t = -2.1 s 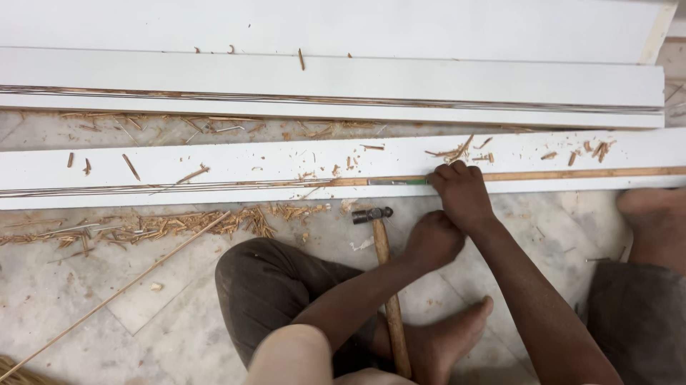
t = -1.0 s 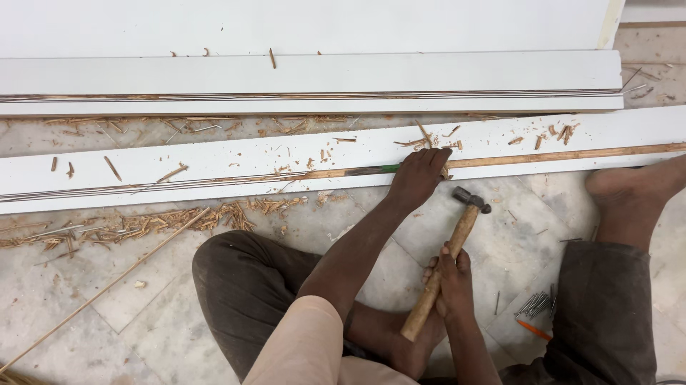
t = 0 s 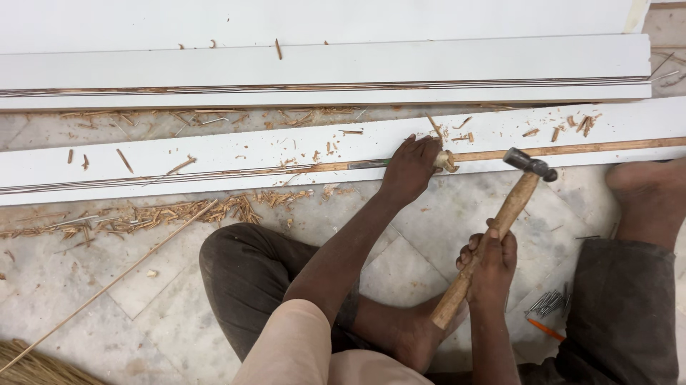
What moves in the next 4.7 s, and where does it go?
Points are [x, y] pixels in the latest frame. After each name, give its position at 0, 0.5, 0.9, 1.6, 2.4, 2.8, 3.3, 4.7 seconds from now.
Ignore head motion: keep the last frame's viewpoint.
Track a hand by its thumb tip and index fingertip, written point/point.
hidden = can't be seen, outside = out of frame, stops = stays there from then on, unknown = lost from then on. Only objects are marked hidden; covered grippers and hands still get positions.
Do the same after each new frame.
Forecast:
ball-peen hammer with wooden handle: [491, 235] [459, 240] [467, 247] [472, 246] [459, 244] [512, 238] [502, 236] [494, 237]
left hand: [439, 169]/[436, 145] [441, 168]/[440, 152] [435, 171]/[436, 155] [433, 167]/[430, 150] [429, 169]/[424, 154] [433, 168]/[433, 147] [429, 174]/[431, 156] [431, 165]/[424, 149]
right hand: [493, 231]/[486, 222] [458, 229]/[452, 222] [465, 236]/[461, 229] [468, 233]/[464, 226] [449, 234]/[450, 226] [512, 231]/[507, 220] [499, 228]/[495, 220] [490, 230]/[488, 218]

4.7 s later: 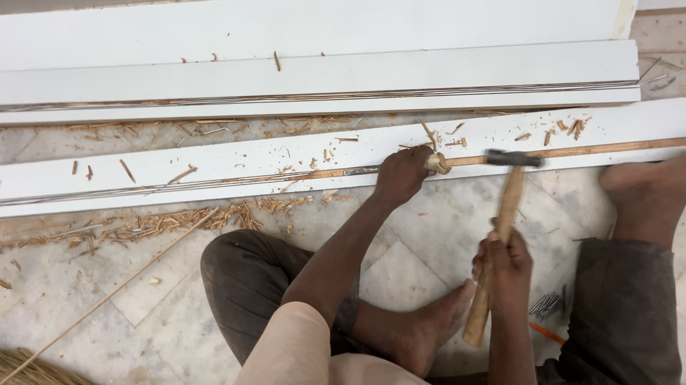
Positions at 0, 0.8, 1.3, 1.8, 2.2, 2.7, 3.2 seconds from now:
ball-peen hammer with wooden handle: [496, 244] [468, 255] [464, 266] [463, 256] [477, 228] [445, 223] [453, 226]
chisel with green band and wooden handle: [397, 167] [381, 168] [381, 172] [335, 100] [201, 176] hidden hidden
left hand: [434, 172]/[427, 157] [417, 178]/[418, 161] [406, 185]/[412, 169] [365, 85]/[362, 66] [316, 176]/[264, 150] unknown
right hand: [492, 237]/[490, 226] [460, 242]/[457, 231] [453, 250]/[451, 246] [438, 265]/[438, 263] [470, 233]/[464, 231] [438, 256]/[460, 208] [450, 249]/[464, 219]

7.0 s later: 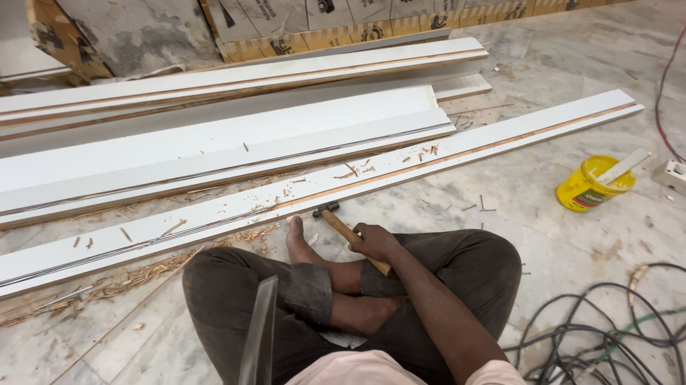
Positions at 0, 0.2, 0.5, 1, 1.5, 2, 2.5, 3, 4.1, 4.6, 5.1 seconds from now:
ball-peen hammer with wooden handle: [353, 237] [354, 238] [355, 242] [357, 245] [355, 253] [353, 254] [355, 256] [349, 256] [350, 261] [356, 264] [358, 264]
chisel with green band and wooden handle: hidden [260, 282] [312, 189] [309, 174] [301, 181] [299, 184] [296, 185] [295, 189] [307, 215] [309, 217] [314, 214]
right hand: [351, 248]/[357, 233] [352, 246]/[359, 234] [352, 246]/[359, 239] [354, 256]/[361, 242] [352, 265]/[358, 245] [349, 265]/[357, 247] [347, 265]/[357, 245] [343, 263]/[351, 244] [341, 266]/[349, 249] [343, 265]/[351, 260] [346, 263]/[353, 263]

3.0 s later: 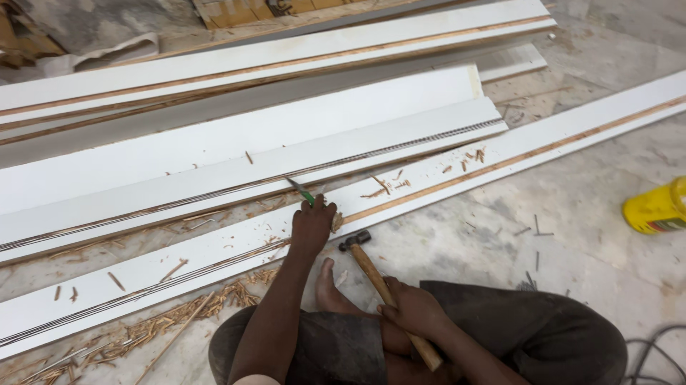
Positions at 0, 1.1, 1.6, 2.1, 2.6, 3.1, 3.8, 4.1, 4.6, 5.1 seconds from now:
ball-peen hammer with wooden handle: [387, 297] [388, 303] [394, 305] [397, 307] [395, 306] [400, 300] [411, 265] [428, 257] [427, 271] [408, 288]
chisel with green band and wooden handle: [313, 201] [330, 238] [331, 236] [337, 232] [327, 233] [321, 231] [322, 231] [320, 231] [318, 233] [320, 238]
left hand: [326, 216]/[326, 213] [348, 238]/[347, 229] [354, 237]/[350, 222] [359, 232]/[356, 219] [357, 230]/[347, 217] [350, 225]/[341, 212] [348, 226]/[340, 218] [348, 227]/[341, 220] [346, 231]/[339, 221] [349, 238]/[344, 225]
right hand: [381, 309]/[387, 278] [378, 312]/[384, 283] [380, 310]/[385, 295] [383, 307]/[388, 299] [380, 307]/[386, 300] [389, 293]/[385, 290] [396, 273]/[396, 277] [423, 258]/[419, 261] [421, 270]/[416, 271] [396, 280]/[397, 288]

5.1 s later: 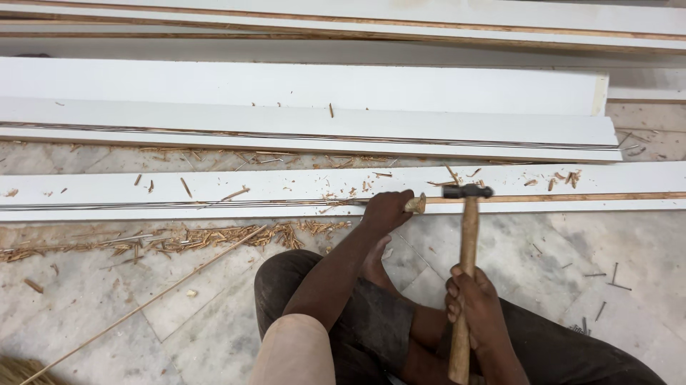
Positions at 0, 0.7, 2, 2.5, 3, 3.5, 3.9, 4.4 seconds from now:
ball-peen hammer with wooden handle: [465, 280] [477, 276] [463, 264] [459, 269] [450, 285] [390, 276] [394, 270] [392, 270]
chisel with green band and wooden handle: [383, 204] [386, 194] [383, 194] [377, 194] [378, 198] [366, 195] [368, 205] [353, 196]
left hand: [411, 213]/[409, 199] [418, 191]/[412, 178] [411, 195]/[405, 184] [406, 197]/[401, 186] [411, 205]/[405, 191] [392, 210]/[394, 199] [397, 220]/[396, 205] [376, 194]/[376, 183]
right hand: [455, 268]/[453, 277] [469, 266]/[466, 269] [452, 264]/[451, 265] [446, 264]/[443, 266] [441, 272]/[435, 277] [394, 272]/[394, 286] [395, 263]/[397, 266] [396, 261]/[399, 264]

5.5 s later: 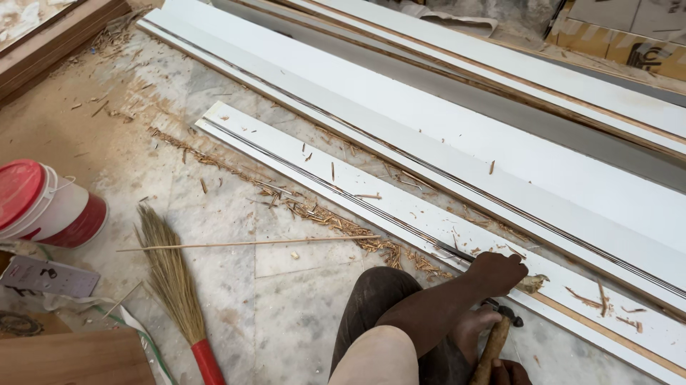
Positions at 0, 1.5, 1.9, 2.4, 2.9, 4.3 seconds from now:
ball-peen hammer with wooden handle: [489, 358] [491, 349] [492, 346] [495, 384] outside outside
chisel with green band and wooden handle: [488, 266] [493, 275] [493, 277] [509, 277] [510, 282] [518, 285]
left hand: [508, 280]/[513, 276] [512, 296]/[516, 290] [511, 298]/[515, 291] [529, 306]/[535, 300] [534, 304]/[540, 299] [540, 306]/[552, 306]
right hand: [494, 349]/[495, 354] [494, 341]/[495, 347] [494, 341]/[495, 346] [513, 371]/[508, 377] [521, 374]/[521, 381] [528, 379]/outside

